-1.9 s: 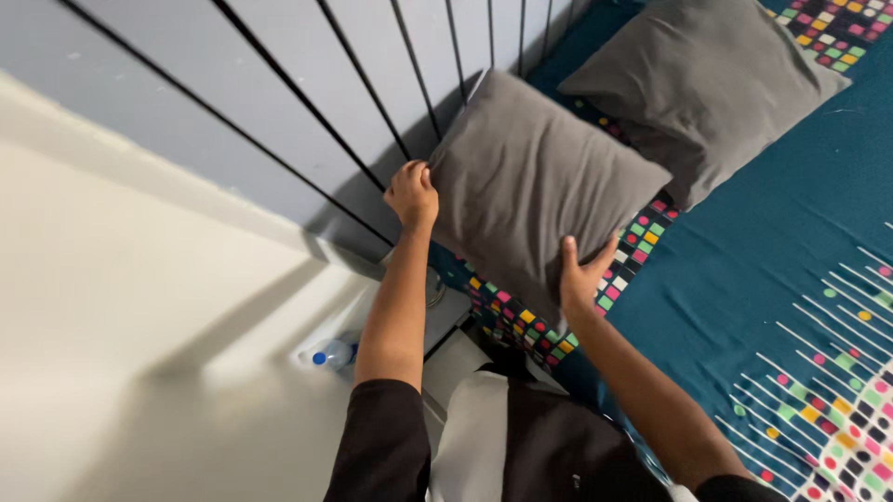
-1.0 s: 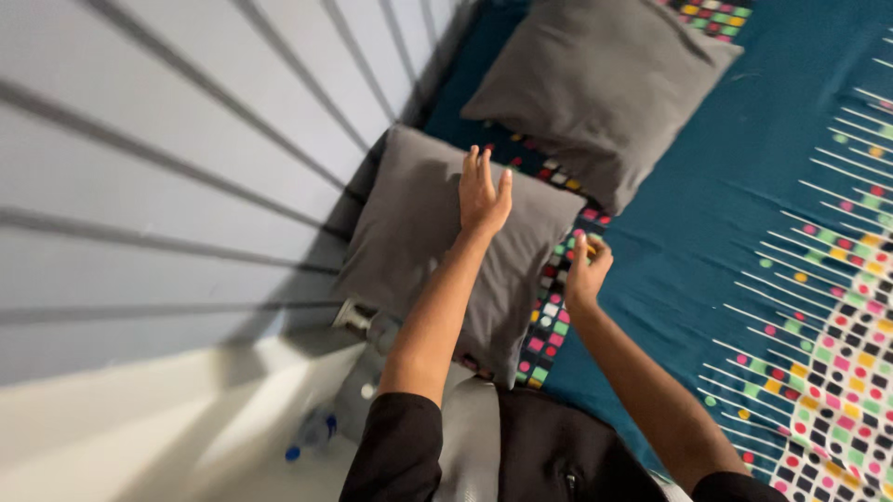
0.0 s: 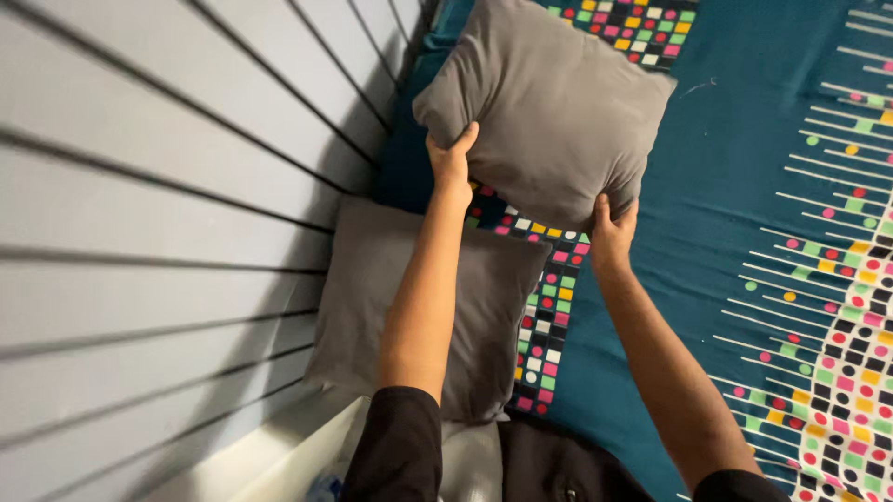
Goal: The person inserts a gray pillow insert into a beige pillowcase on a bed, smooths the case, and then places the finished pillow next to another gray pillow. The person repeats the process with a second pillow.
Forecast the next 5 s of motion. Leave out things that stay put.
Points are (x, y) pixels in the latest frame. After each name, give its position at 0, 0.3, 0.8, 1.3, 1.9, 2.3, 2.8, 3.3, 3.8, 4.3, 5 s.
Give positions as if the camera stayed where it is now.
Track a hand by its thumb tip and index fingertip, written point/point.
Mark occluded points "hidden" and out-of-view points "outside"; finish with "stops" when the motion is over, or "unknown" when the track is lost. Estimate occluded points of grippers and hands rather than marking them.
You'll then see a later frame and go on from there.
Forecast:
gray square pillow: (547, 114) (542, 118) (671, 261) (713, 354) (729, 363) (733, 325) (725, 314) (716, 340) (710, 353) (702, 343) (703, 346)
left hand: (473, 127)/(441, 115) (443, 123)/(408, 106) (548, 273)/(513, 239) (618, 370)/(566, 349) (699, 354)/(714, 316) (688, 314)/(707, 277) (685, 302)/(702, 266) (682, 329)/(699, 290) (655, 347)/(649, 304) (660, 339)/(646, 282) (665, 332)/(655, 273)
right hand: (601, 196)/(620, 181) (611, 211)/(644, 184) (740, 354)/(776, 328) (763, 425)/(799, 423) (712, 350)/(751, 323) (700, 312)/(737, 283) (690, 301)/(723, 271) (694, 326)/(730, 295) (718, 363)/(766, 344) (714, 344)/(783, 340) (715, 337)/(775, 324)

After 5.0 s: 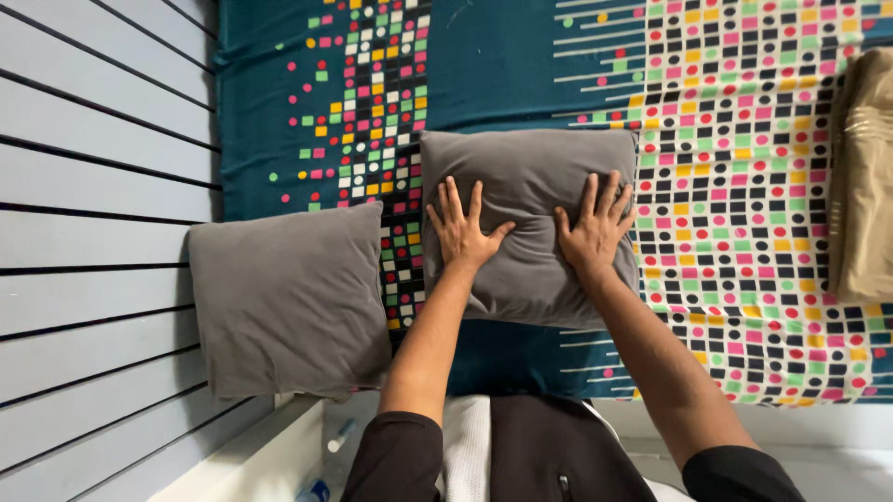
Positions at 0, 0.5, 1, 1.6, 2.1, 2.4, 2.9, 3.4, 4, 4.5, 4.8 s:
left hand: (515, 226)/(479, 180) (525, 210)/(517, 161) (526, 192)/(519, 153) (526, 217)/(516, 173) (526, 246)/(509, 203) (530, 273)/(504, 231) (534, 274)/(509, 238) (526, 266)/(506, 233) (522, 253)/(500, 217) (475, 246)/(429, 225) (466, 235)/(440, 211)
right hand: (558, 211)/(598, 176) (550, 193)/(570, 152) (544, 176)/(554, 139) (545, 199)/(560, 159) (548, 233)/(571, 194) (561, 259)/(583, 222) (566, 264)/(587, 233) (560, 252)/(581, 223) (556, 238)/(577, 207) (603, 256)/(653, 242) (618, 237)/(657, 219)

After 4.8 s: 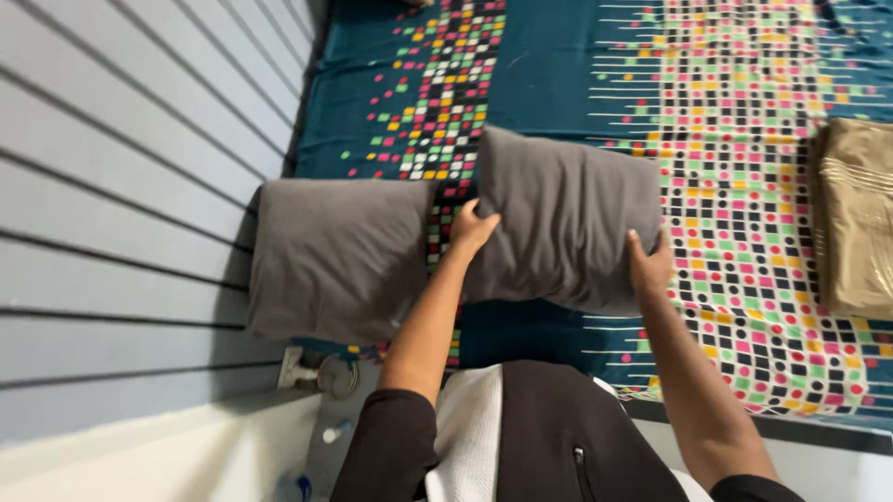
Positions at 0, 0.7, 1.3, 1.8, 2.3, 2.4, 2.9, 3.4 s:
gray square pillow: (565, 223) (408, 184) (352, 244) (355, 245) (343, 235) (341, 233) (357, 237) (353, 245)
left hand: (499, 216)/(478, 200) (361, 237)/(320, 229) (375, 321)/(349, 322) (343, 284)/(340, 285) (324, 249)/(293, 235) (325, 250)/(294, 236) (332, 251)/(301, 238) (336, 262)/(303, 248)
right hand: (630, 232)/(664, 225) (487, 135)/(500, 97) (378, 158)/(365, 130) (344, 230)/(335, 194) (340, 233)/(326, 200) (339, 233)/(325, 202) (344, 235)/(330, 203) (350, 249)/(339, 216)

